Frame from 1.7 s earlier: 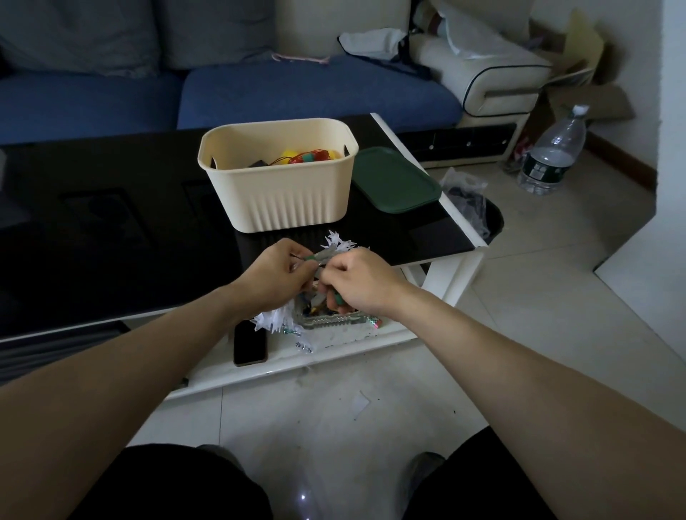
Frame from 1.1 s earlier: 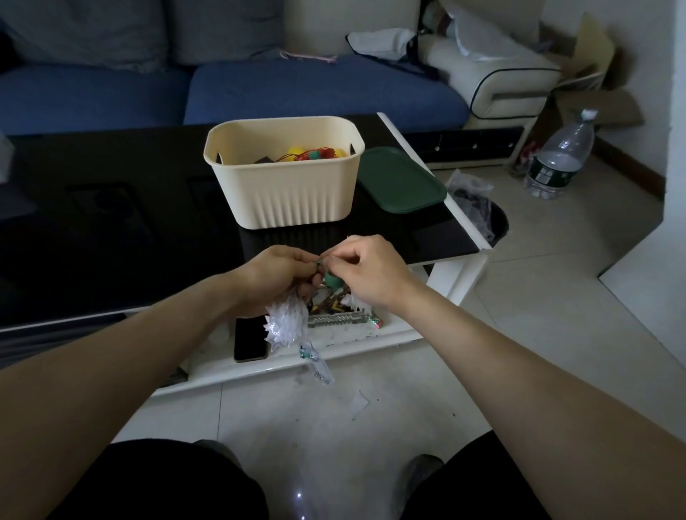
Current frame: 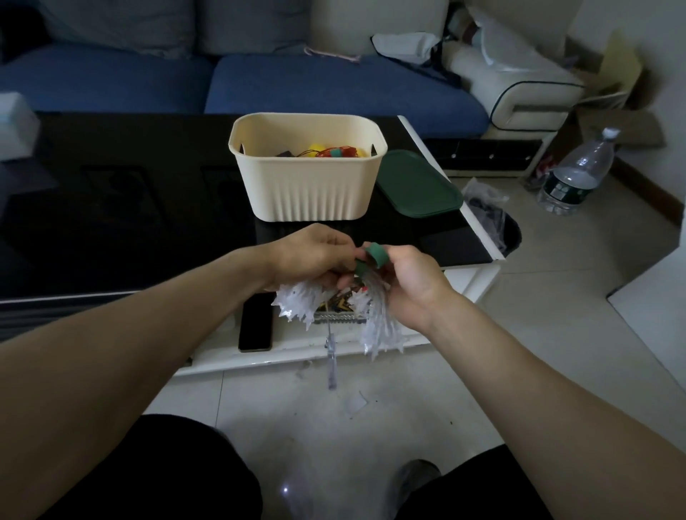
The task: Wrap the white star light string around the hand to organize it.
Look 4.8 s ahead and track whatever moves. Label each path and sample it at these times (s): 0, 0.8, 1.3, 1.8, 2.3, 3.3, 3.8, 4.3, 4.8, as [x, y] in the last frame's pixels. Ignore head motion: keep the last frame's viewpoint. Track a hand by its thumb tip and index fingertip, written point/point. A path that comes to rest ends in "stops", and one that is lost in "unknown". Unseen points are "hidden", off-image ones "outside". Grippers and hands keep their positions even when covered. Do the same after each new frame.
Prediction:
white star light string bundle with green tie: [343, 289] [328, 286] [325, 287] [335, 318] [321, 309] [314, 287] [322, 294] [345, 282] [317, 298]
left hand: [357, 264]/[356, 271] [344, 253]/[335, 246] [343, 254]/[340, 260] [359, 292]/[330, 307] [355, 278]/[337, 303] [338, 239]/[337, 264] [335, 264]/[333, 269] [354, 260]/[355, 254] [329, 259]/[325, 277]
right hand: [364, 254]/[357, 256] [351, 262]/[332, 238] [338, 264]/[337, 252] [350, 310]/[355, 313] [339, 309]/[346, 295] [342, 237]/[341, 242] [332, 253]/[332, 252] [351, 259]/[350, 265] [328, 298]/[331, 277]

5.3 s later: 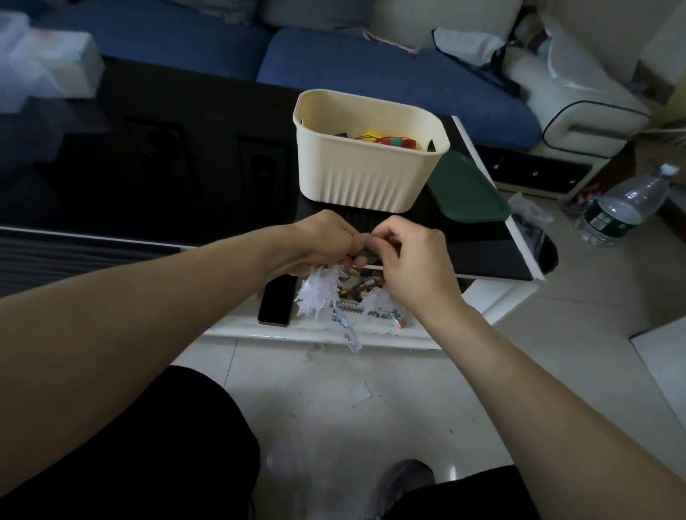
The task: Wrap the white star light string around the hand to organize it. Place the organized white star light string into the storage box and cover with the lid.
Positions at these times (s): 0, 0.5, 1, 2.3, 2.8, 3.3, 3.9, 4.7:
white star light string bundle with green tie: [343, 281] [362, 282] [366, 281] [384, 44] [386, 96] [388, 121] [358, 140] [358, 140]
dark green plastic lid: [464, 188] [464, 188] [464, 188] [464, 188] [464, 188] [464, 188] [475, 219] [483, 74]
left hand: [355, 247]/[361, 263] [379, 247]/[378, 269] [383, 258]/[378, 262] outside/[360, 10] [385, 101]/[381, 90] [371, 125]/[362, 122] [347, 173]/[343, 145] [327, 150]/[290, 105]
right hand: [367, 238]/[372, 246] [377, 249]/[382, 242] [387, 233]/[389, 254] [404, 206]/[432, 162] [375, 129]/[375, 148] [434, 217]/[449, 216] [414, 259]/[450, 240] [493, 136]/[505, 120]

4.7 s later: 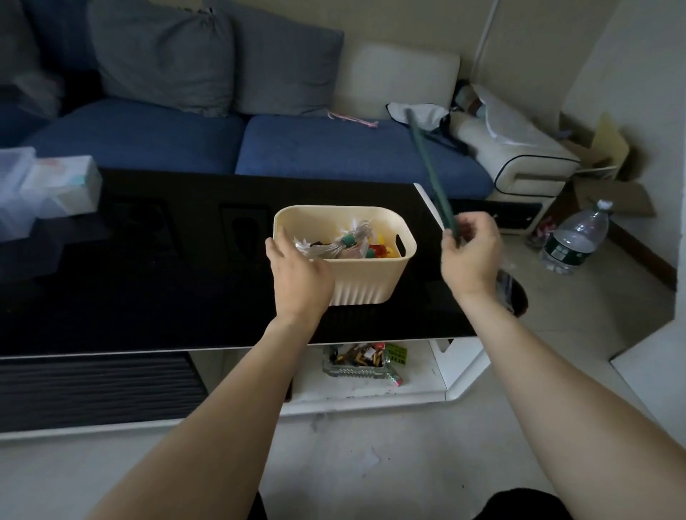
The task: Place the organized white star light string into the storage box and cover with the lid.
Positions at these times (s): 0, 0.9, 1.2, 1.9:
dark green plastic lid: [432, 175] [342, 226] [343, 226] [337, 232]
left hand: [316, 258]/[281, 225] [300, 223]/[270, 230] [297, 236]/[274, 235] [285, 247]/[270, 218]
right hand: [448, 232]/[454, 220] [376, 244]/[371, 239] [369, 252]/[382, 252] [357, 237]/[372, 212]

